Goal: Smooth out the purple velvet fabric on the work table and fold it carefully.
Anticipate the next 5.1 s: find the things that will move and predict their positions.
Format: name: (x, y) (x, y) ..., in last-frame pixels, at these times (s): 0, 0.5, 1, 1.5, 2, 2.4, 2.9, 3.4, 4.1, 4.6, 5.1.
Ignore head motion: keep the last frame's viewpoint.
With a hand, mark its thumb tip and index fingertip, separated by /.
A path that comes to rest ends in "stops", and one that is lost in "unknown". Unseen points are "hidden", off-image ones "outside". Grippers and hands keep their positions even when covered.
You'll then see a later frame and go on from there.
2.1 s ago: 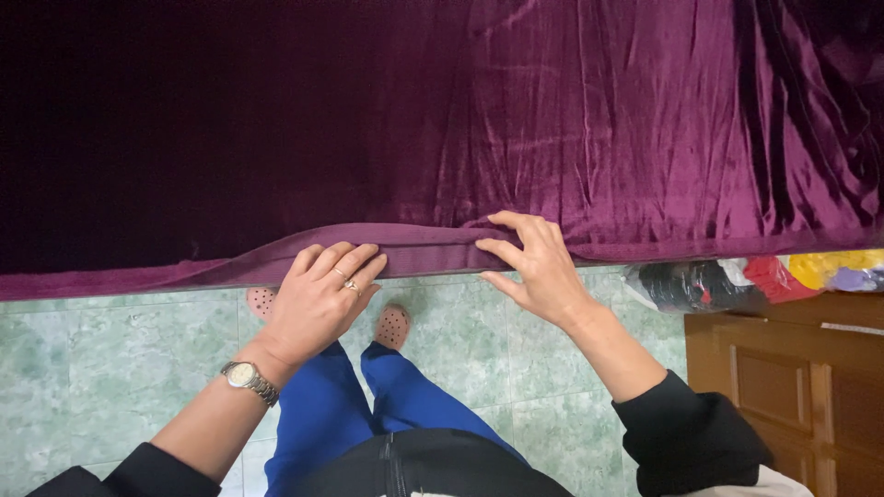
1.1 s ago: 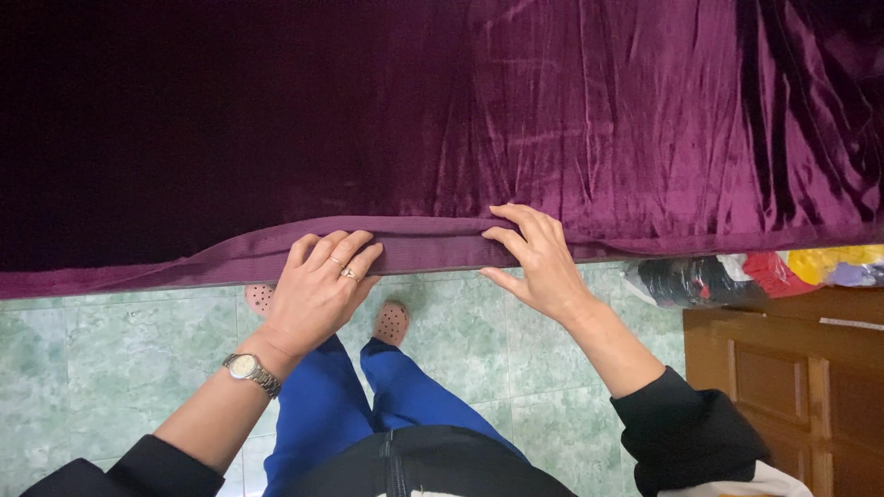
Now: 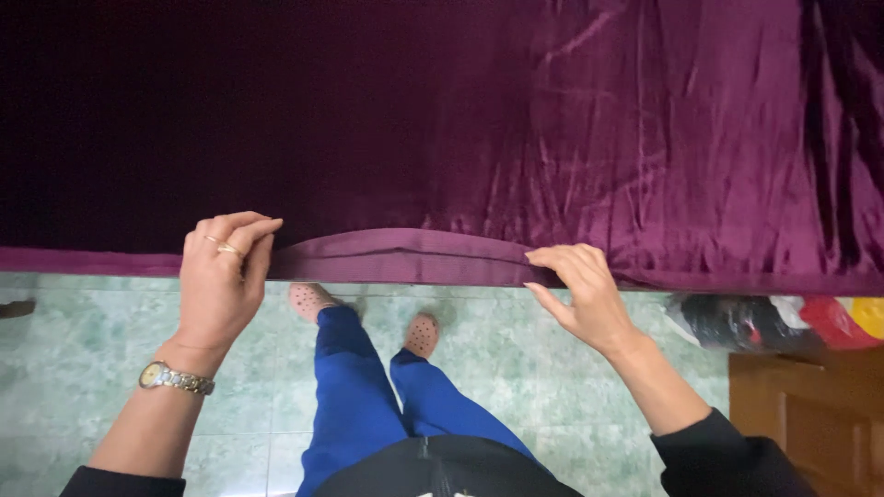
purple velvet fabric: (477, 131) (475, 127) (485, 133) (491, 128) (526, 125) (537, 78) (529, 58) (538, 71) (564, 43) (565, 44) (580, 58)
left hand: (266, 238)/(278, 225) (284, 268)/(286, 262) (317, 251)/(322, 244) (365, 239)/(371, 205) (413, 256)/(414, 197) (466, 246)/(475, 178) (455, 163)/(458, 94) (457, 73)/(455, 10) (483, 20)/outside outside outside
right hand: (529, 284)/(528, 262) (531, 276)/(529, 247) (549, 267)/(549, 259) (559, 263)/(557, 255) (584, 276)/(584, 264) (569, 199)/(585, 153) (598, 108)/(614, 66) (595, 83)/(607, 45) (604, 13)/outside outside (680, 20)/outside

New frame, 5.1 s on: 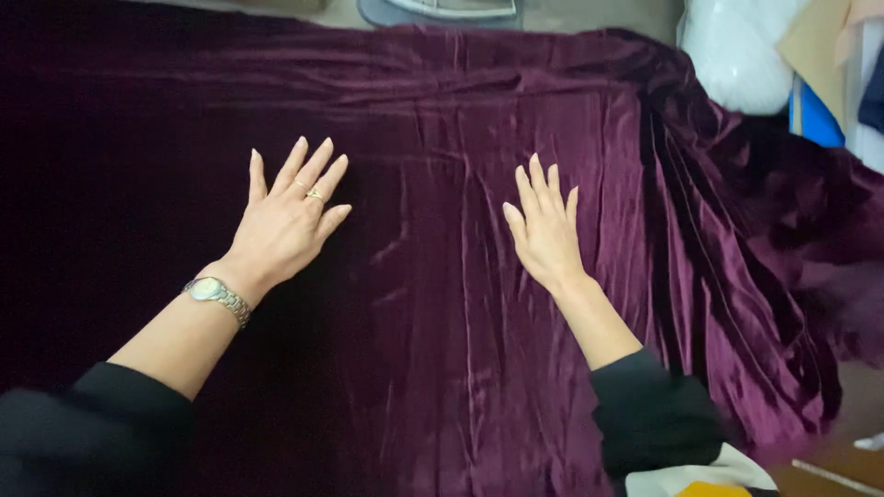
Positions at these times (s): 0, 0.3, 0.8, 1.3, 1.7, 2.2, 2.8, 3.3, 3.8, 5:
purple velvet fabric: (401, 262) (403, 288) (361, 402) (375, 391) (382, 392) (381, 376) (393, 393) (386, 422) (403, 414) (413, 419)
left hand: (347, 208)/(344, 162) (361, 291)/(364, 237) outside outside outside outside outside outside outside outside
right hand: (508, 208)/(519, 171) (452, 331)/(444, 286) (490, 388)/(480, 369) (469, 377)/(462, 370) (474, 366)/(465, 357) (482, 343)/(484, 348) (486, 341)/(484, 352) outside outside (500, 451)/(487, 450)

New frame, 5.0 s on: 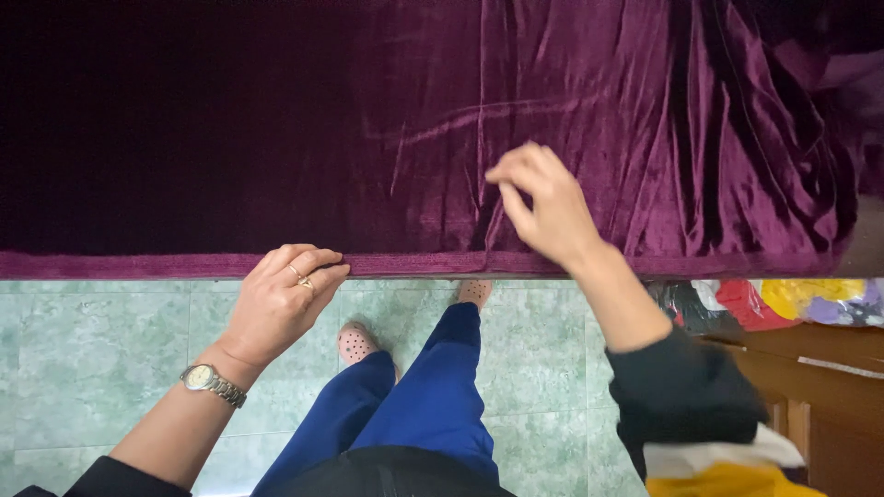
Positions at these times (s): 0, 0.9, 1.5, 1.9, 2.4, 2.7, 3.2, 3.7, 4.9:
purple velvet fabric: (421, 131) (416, 130) (425, 134) (427, 137) (433, 125) (444, 119) (445, 113) (462, 114) (540, 112)
left hand: (338, 275)/(340, 274) (349, 277)/(352, 268) (380, 276)/(387, 262) (381, 274)/(388, 265) (390, 278)/(395, 269) (420, 280)/(430, 258) (460, 245)/(450, 188) (457, 256)/(448, 196) (548, 276)/(557, 256)
right hand: (503, 185)/(491, 182) (476, 181)/(465, 177) (487, 279)/(482, 259) (484, 277)/(483, 266) (503, 264)/(500, 253) (566, 233)/(557, 228) (531, 214)/(528, 202) (627, 221)/(623, 211) (637, 274)/(638, 256)

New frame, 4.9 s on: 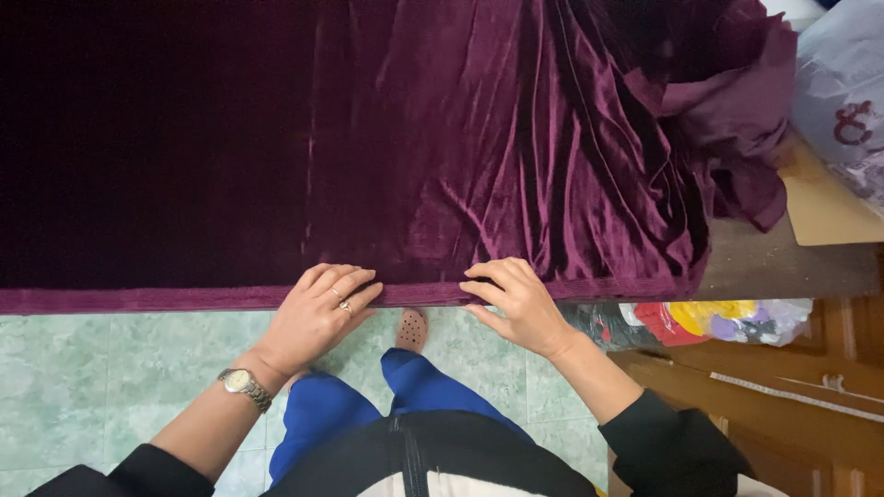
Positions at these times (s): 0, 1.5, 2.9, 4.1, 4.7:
purple velvet fabric: (352, 145) (354, 153) (352, 154) (331, 140) (288, 150)
left hand: (373, 308)/(378, 289) (286, 314)/(289, 296) (305, 320)/(283, 246) (240, 301)/(224, 231) (250, 350)/(268, 262)
right hand: (465, 306)/(465, 287) (457, 312)/(455, 298) (403, 320)/(392, 258) (342, 283)/(331, 232) (323, 344)/(304, 271)

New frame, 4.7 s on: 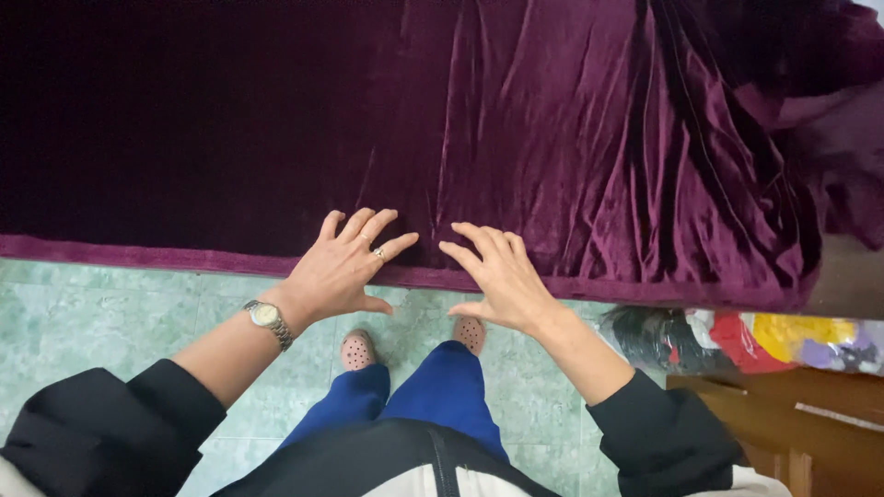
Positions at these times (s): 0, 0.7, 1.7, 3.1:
purple velvet fabric: (442, 138) (423, 147) (472, 100) (530, 157)
left hand: (387, 316)/(411, 238) (382, 297)/(408, 236) (426, 254)/(430, 193) (563, 270)/(554, 221)
right hand: (452, 317)/(444, 247) (460, 304)/(448, 250) (510, 242)/(521, 204) (666, 298)/(664, 296)

